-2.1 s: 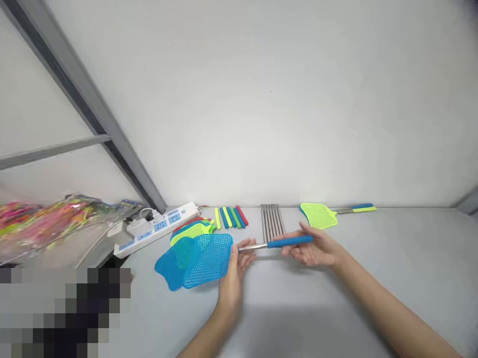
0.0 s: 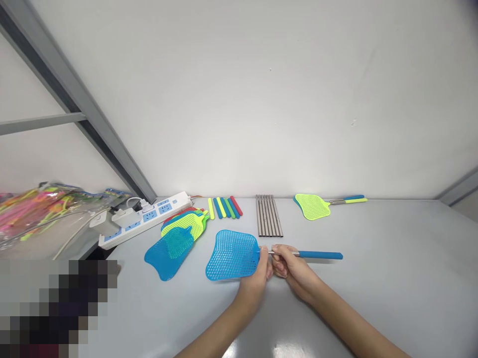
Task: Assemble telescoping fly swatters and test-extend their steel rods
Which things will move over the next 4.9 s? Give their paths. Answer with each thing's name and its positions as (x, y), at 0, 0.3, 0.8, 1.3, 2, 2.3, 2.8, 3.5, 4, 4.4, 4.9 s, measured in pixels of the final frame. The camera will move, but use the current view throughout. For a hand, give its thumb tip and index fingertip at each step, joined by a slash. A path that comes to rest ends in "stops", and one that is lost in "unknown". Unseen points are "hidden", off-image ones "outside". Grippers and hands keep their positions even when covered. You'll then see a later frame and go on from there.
blue telescoping fly swatter: (273, 253) (273, 251) (274, 250) (274, 249) (281, 252) (278, 256) (276, 252) (273, 247) (271, 244) stops
left hand: (268, 246)/(267, 275) (265, 243)/(265, 273) (266, 242)/(264, 271) (262, 241)/(260, 270) (268, 245)/(269, 268) (274, 248)/(280, 268) (268, 245)/(268, 267) (255, 238)/(252, 261) (249, 233)/(246, 257) (245, 233)/(245, 256) (240, 234)/(241, 255)
right hand: (272, 246)/(280, 263) (275, 244)/(281, 259) (277, 243)/(284, 258) (278, 242)/(283, 259) (283, 240)/(284, 267) (278, 246)/(282, 272) (275, 245)/(282, 266) (280, 242)/(288, 261) (284, 239)/(295, 258) (287, 239)/(298, 257) (288, 238)/(301, 257)

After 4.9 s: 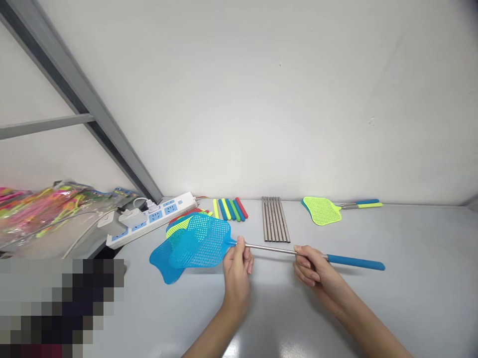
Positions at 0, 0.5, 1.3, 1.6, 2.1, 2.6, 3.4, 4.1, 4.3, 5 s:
blue telescoping fly swatter: (276, 250) (276, 249) (278, 253) (277, 251) (280, 252) (255, 263) (258, 255) stops
left hand: (245, 239)/(246, 262) (241, 238)/(242, 259) (226, 240)/(237, 257) (228, 241)/(243, 252) (227, 242)/(251, 250) (283, 262)/(289, 262) (280, 252)/(292, 260) (280, 252)/(290, 255) (279, 253)/(289, 254) (277, 251)/(286, 253)
right hand: (297, 246)/(310, 267) (299, 245)/(314, 267) (300, 249)/(315, 271) (300, 246)/(310, 269) (301, 246)/(309, 271) (295, 252)/(297, 289) (289, 250)/(298, 275) (290, 251)/(302, 274) (290, 253)/(303, 275) (294, 251)/(306, 273)

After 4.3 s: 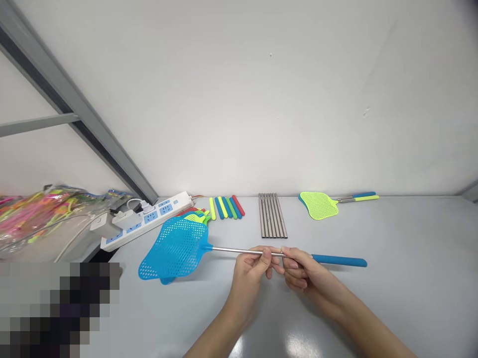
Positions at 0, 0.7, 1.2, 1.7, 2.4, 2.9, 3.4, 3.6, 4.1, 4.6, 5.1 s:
blue telescoping fly swatter: (252, 252) (256, 253) (257, 251) (259, 250) (260, 248) (264, 245) (265, 243) (265, 242) (258, 240) (230, 268) (217, 300)
left hand: (275, 251)/(285, 251) (272, 249)/(282, 250) (271, 248)/(280, 250) (265, 244)/(279, 250) (261, 242)/(273, 249) (254, 238)/(265, 243) (240, 232)/(249, 236) (236, 231)/(243, 235) (235, 233)/(244, 239) (273, 253)/(268, 279) (279, 266)/(279, 294)
right hand: (286, 250)/(299, 272) (290, 248)/(303, 269) (290, 247)/(302, 268) (292, 246)/(304, 268) (294, 245)/(309, 267) (295, 244)/(310, 265) (296, 241)/(311, 263) (298, 243)/(312, 263) (303, 239)/(317, 258) (297, 244)/(304, 278) (289, 254)/(313, 300)

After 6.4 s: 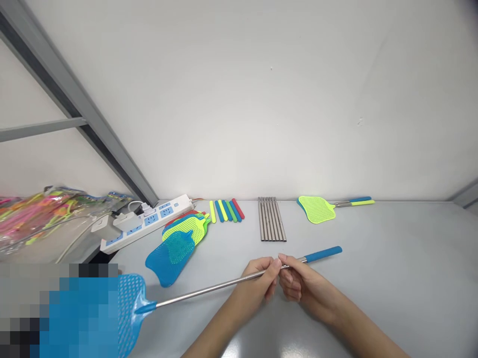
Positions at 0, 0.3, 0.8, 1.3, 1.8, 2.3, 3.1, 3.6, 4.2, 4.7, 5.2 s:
blue telescoping fly swatter: (209, 289) (228, 321) (212, 289) (212, 286) (212, 303) (222, 312) (232, 315) (231, 305) (223, 302) (218, 252) (239, 242)
left hand: (278, 260)/(276, 285) (290, 278)/(284, 270) (287, 274)/(283, 274) (287, 274)/(277, 273) (287, 276)/(286, 300) (282, 276)/(280, 307) (289, 278)/(279, 303) (283, 274)/(273, 300) (280, 268)/(273, 296) (256, 244)/(259, 271) (252, 237)/(256, 266)
right hand: (283, 255)/(296, 283) (285, 257)/(292, 276) (285, 255)/(293, 294) (286, 260)/(291, 289) (282, 262)/(291, 296) (286, 261)/(307, 286) (299, 256)/(324, 274) (310, 246)/(334, 262) (310, 241)/(334, 257) (303, 242)/(320, 269) (301, 242)/(310, 266)

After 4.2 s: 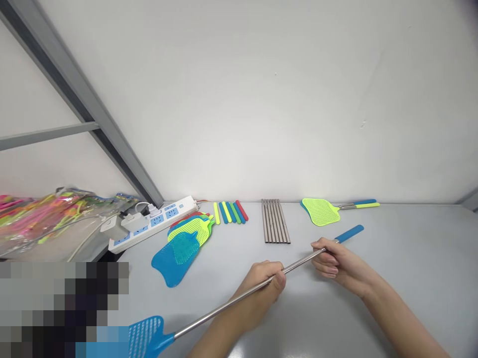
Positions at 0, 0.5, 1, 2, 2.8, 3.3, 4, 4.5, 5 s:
blue telescoping fly swatter: (228, 303) (223, 254) (243, 244) (242, 245) (251, 241) (252, 242) (253, 243) (257, 245) (266, 246)
left hand: (285, 270)/(277, 299) (261, 246)/(263, 273) (257, 239)/(261, 268) (245, 238)/(255, 268) (248, 238)/(253, 257) (248, 242)/(256, 259) (248, 245)/(259, 262) (249, 245)/(259, 261) (246, 243)/(259, 249)
right hand: (314, 244)/(339, 261) (307, 245)/(325, 272) (305, 244)/(314, 269) (307, 243)/(318, 272) (305, 245)/(311, 269) (305, 245)/(312, 269) (305, 246)/(313, 272) (308, 246)/(315, 273) (302, 248)/(307, 274)

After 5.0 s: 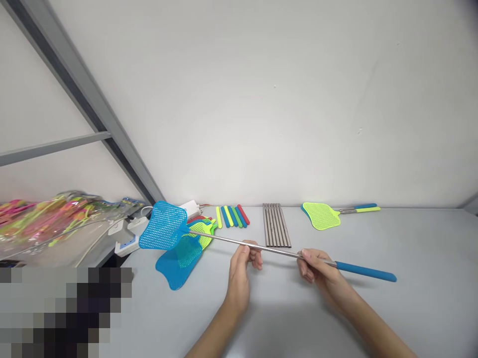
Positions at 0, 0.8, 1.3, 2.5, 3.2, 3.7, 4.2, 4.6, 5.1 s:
blue telescoping fly swatter: (267, 249) (233, 267) (233, 266) (231, 261) (233, 257) (227, 262) (214, 270) (229, 258) (221, 210)
left hand: (248, 246)/(260, 252) (286, 267)/(294, 277) (266, 264)/(282, 268) (255, 254)/(268, 260) (252, 254)/(263, 259) (258, 254)/(266, 262) (271, 259)/(279, 270) (253, 240)/(262, 249) (247, 196)/(255, 208)
right hand: (302, 251)/(307, 277) (288, 264)/(291, 292) (284, 268)/(300, 291) (292, 257)/(310, 277) (298, 257)/(313, 276) (293, 261)/(304, 285) (290, 262)/(297, 292) (296, 251)/(291, 260) (312, 203)/(320, 207)

